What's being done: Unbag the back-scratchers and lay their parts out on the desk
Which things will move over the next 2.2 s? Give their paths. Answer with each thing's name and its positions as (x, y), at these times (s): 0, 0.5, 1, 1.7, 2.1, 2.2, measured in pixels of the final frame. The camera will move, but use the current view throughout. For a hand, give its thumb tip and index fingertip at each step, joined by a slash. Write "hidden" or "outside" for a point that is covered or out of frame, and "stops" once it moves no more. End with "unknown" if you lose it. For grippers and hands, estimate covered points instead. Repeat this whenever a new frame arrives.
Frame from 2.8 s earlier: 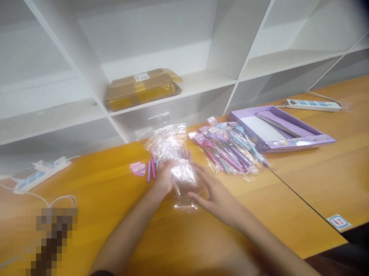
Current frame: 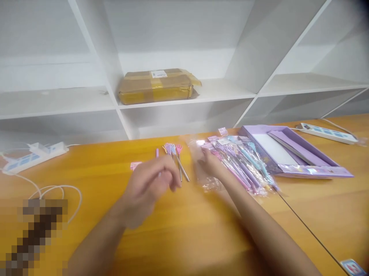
bundle of bagged back-scratchers: (239, 163) (235, 163) (236, 161) (240, 155) stops
left hand: (170, 168)/(175, 186) (188, 248)/(189, 272) unknown
right hand: (199, 160)/(201, 150) (221, 153)/(227, 149) (214, 165)/(240, 151) (227, 162)/(247, 156) (226, 162)/(250, 154) (228, 163)/(251, 154)

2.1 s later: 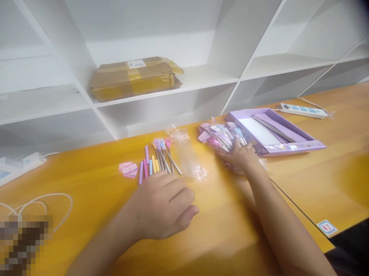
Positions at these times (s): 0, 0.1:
left hand: (196, 205)/(185, 207) (207, 213)/(189, 212)

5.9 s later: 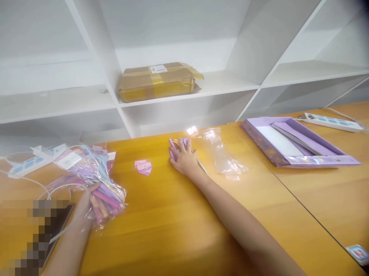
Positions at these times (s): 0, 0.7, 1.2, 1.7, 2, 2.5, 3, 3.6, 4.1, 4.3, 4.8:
bundle of bagged back-scratchers: (95, 180) (97, 180) (97, 185) (98, 189) (103, 189) (99, 182) (102, 184) (98, 180) stops
bunch of metal back-scratcher shafts: (189, 155) (211, 153) (213, 154) (217, 161) stops
bunch of pastel handle grips: (175, 152) (198, 151) (196, 155) (199, 160) stops
pink-clawed metal back-scratcher: hidden hidden hidden hidden hidden hidden hidden hidden (127, 183) (166, 207) (172, 209)
pink handle grip: hidden hidden hidden hidden hidden hidden hidden hidden (131, 211) (164, 247) (168, 244)
single clear plastic bag: hidden hidden hidden hidden hidden hidden hidden hidden (128, 195) (164, 223) (169, 222)
pink and purple label card: hidden hidden hidden hidden hidden hidden hidden hidden hidden (165, 177) (173, 181)
right hand: (171, 158)/(170, 146) (195, 154)/(194, 142) (193, 162)/(194, 145) (170, 183)/(164, 168) (168, 187)/(165, 172) (171, 186)/(169, 171) (175, 187)/(172, 173) (176, 186)/(173, 173) (176, 186)/(172, 173) (179, 181)/(177, 173) (179, 184)/(179, 181)

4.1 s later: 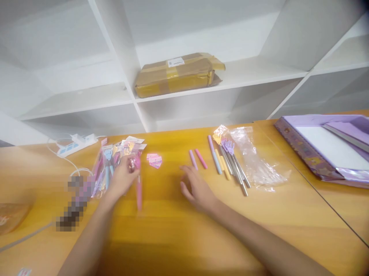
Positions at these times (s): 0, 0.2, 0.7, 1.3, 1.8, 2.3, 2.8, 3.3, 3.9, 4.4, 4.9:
stack of pink label cards: (155, 160) (155, 160) (155, 160) (155, 160) (155, 160) (155, 160) (152, 167) (161, 187) (160, 187) (158, 189) (158, 190)
pink-clawed metal back-scratcher: (137, 172) (170, 199) (176, 203) (172, 205) (170, 207) (166, 215) (155, 234) (155, 235) (155, 242) stops
pink handle grip: (139, 197) (163, 234) (168, 233) (160, 235) (155, 236) (144, 236) (129, 241) (129, 241) stops
single clear plastic bag: (138, 182) (166, 214) (171, 213) (165, 217) (163, 218) (158, 222) (153, 235) (153, 237) (151, 242) stops
pink and purple label card: hidden (172, 171) (180, 176) (179, 181) (183, 183) (187, 196) (188, 233) (189, 235) (190, 253) stops
left hand: (138, 171)/(137, 162) (170, 196)/(171, 192) (183, 183)/(182, 185) (180, 186)/(181, 190) (181, 188)/(184, 190) (185, 193)/(184, 204) (184, 236)/(186, 236) (185, 242)/(183, 238) (184, 252)/(181, 251) (184, 253)/(179, 248) (186, 250)/(178, 244)
right hand: (183, 182)/(179, 168) (185, 178)/(185, 169) (186, 181)/(186, 178) (186, 185)/(181, 183) (190, 176)/(194, 174) (190, 173)/(182, 175) (152, 181)/(148, 169) (156, 192)/(158, 176) (159, 199)/(159, 180) (171, 191)/(150, 177) (159, 191)/(159, 189)

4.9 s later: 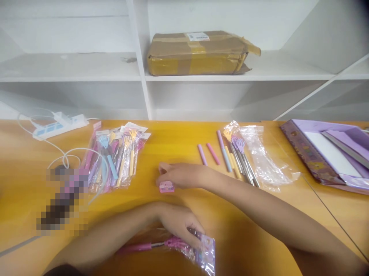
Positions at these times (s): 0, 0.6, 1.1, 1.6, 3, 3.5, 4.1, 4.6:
pink-clawed metal back-scratcher: (165, 243) (167, 239) (176, 218) (180, 216) (178, 216) (178, 216) (176, 233) (205, 174)
pink handle grip: (135, 248) (138, 247) (154, 248) (168, 248) (161, 251) (160, 249) (149, 251) (193, 210)
single clear plastic bag: (161, 245) (163, 242) (167, 227) (175, 223) (172, 227) (172, 227) (169, 238) (201, 180)
pink and purple label card: (207, 255) (208, 244) (200, 197) (192, 190) (195, 188) (198, 185) (169, 184) (169, 184)
left hand: (202, 254)/(191, 247) (208, 251)/(194, 240) (201, 193)/(196, 202) (191, 181)/(188, 194) (197, 188)/(190, 192) (198, 192)/(196, 193) (207, 214)/(201, 214) (188, 180)/(190, 178)
right hand: (168, 187)/(168, 185) (168, 188)/(160, 181) (190, 168)/(182, 164) (202, 185)/(199, 175) (202, 182)/(204, 189) (209, 177)/(207, 182) (196, 172)/(186, 174) (193, 192)/(191, 195)

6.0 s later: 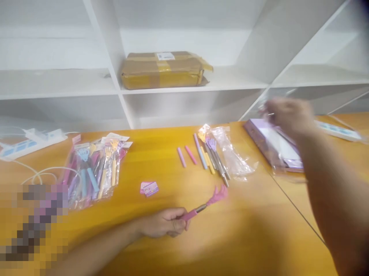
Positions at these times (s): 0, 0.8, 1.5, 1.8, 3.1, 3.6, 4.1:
pink-clawed metal back-scratcher: (209, 202) (190, 182) (191, 182) (192, 181) (212, 245) (213, 250) (265, 224)
pink handle grip: (186, 217) (172, 196) (173, 196) (173, 195) hidden (189, 235) (178, 204)
single clear plastic bag: (276, 142) (234, 154) hidden hidden hidden hidden hidden
left hand: (187, 223)/(183, 229) (177, 198)/(178, 201) (178, 198)/(178, 200) (178, 197)/(179, 199) (182, 226)/(178, 230) (192, 232)/(184, 235) (180, 201)/(182, 210)
right hand: (269, 100)/(260, 117) (210, 136)/(213, 125) (213, 140)/(224, 129) (226, 135)/(241, 122) (191, 232)/(202, 254) unknown

